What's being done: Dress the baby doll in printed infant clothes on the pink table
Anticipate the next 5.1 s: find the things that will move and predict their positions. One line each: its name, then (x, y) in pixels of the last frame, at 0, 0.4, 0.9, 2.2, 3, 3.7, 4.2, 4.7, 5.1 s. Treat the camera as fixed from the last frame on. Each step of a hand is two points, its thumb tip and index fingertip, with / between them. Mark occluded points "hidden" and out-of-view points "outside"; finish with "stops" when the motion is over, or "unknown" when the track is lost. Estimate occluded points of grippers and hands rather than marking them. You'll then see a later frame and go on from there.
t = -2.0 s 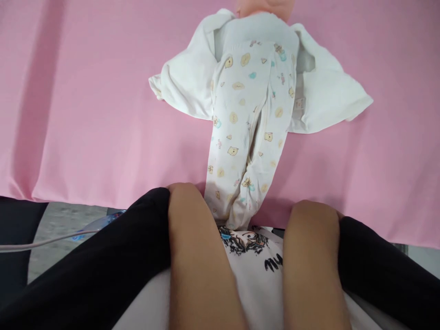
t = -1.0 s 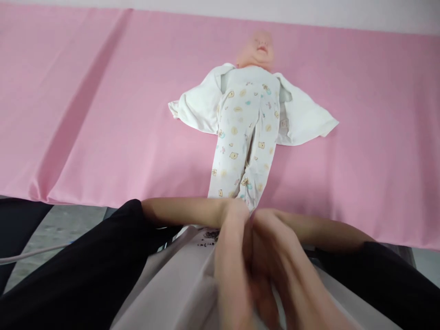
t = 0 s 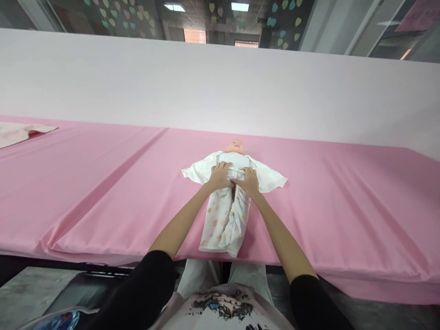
printed baby pants: (228, 209) (227, 212) (228, 215) (231, 238) (227, 257) (232, 303) (237, 304) outside (221, 294)
left hand: (233, 184)/(232, 165) (229, 193)/(225, 190) (234, 222)/(224, 200) (216, 253)/(215, 255) (213, 313)/(213, 296) outside outside outside outside
right hand: (234, 178)/(241, 171) (240, 192)/(241, 191) (239, 204)/(241, 204) (232, 257)/(235, 246) (239, 308)/(239, 305) outside outside outside outside

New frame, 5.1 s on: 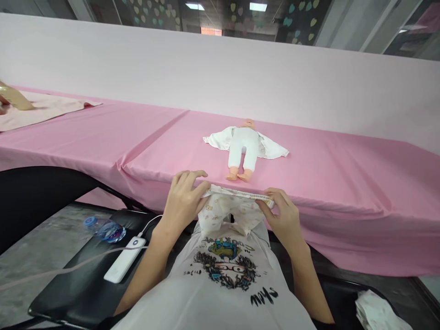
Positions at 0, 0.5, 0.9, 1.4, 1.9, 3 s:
printed baby pants: (232, 209) (243, 237) (236, 226) (236, 216) (249, 211) (262, 210)
left hand: (209, 192)/(208, 190) (231, 250)/(245, 229) (224, 208)/(219, 215) (220, 199)/(216, 196) (243, 202)/(243, 187) (265, 215)/(263, 205)
right hand: (259, 202)/(265, 207) (266, 213)/(269, 223) (259, 220)/(262, 225) (264, 209)/(273, 220) (256, 199)/(261, 192) (280, 176)/(289, 158)

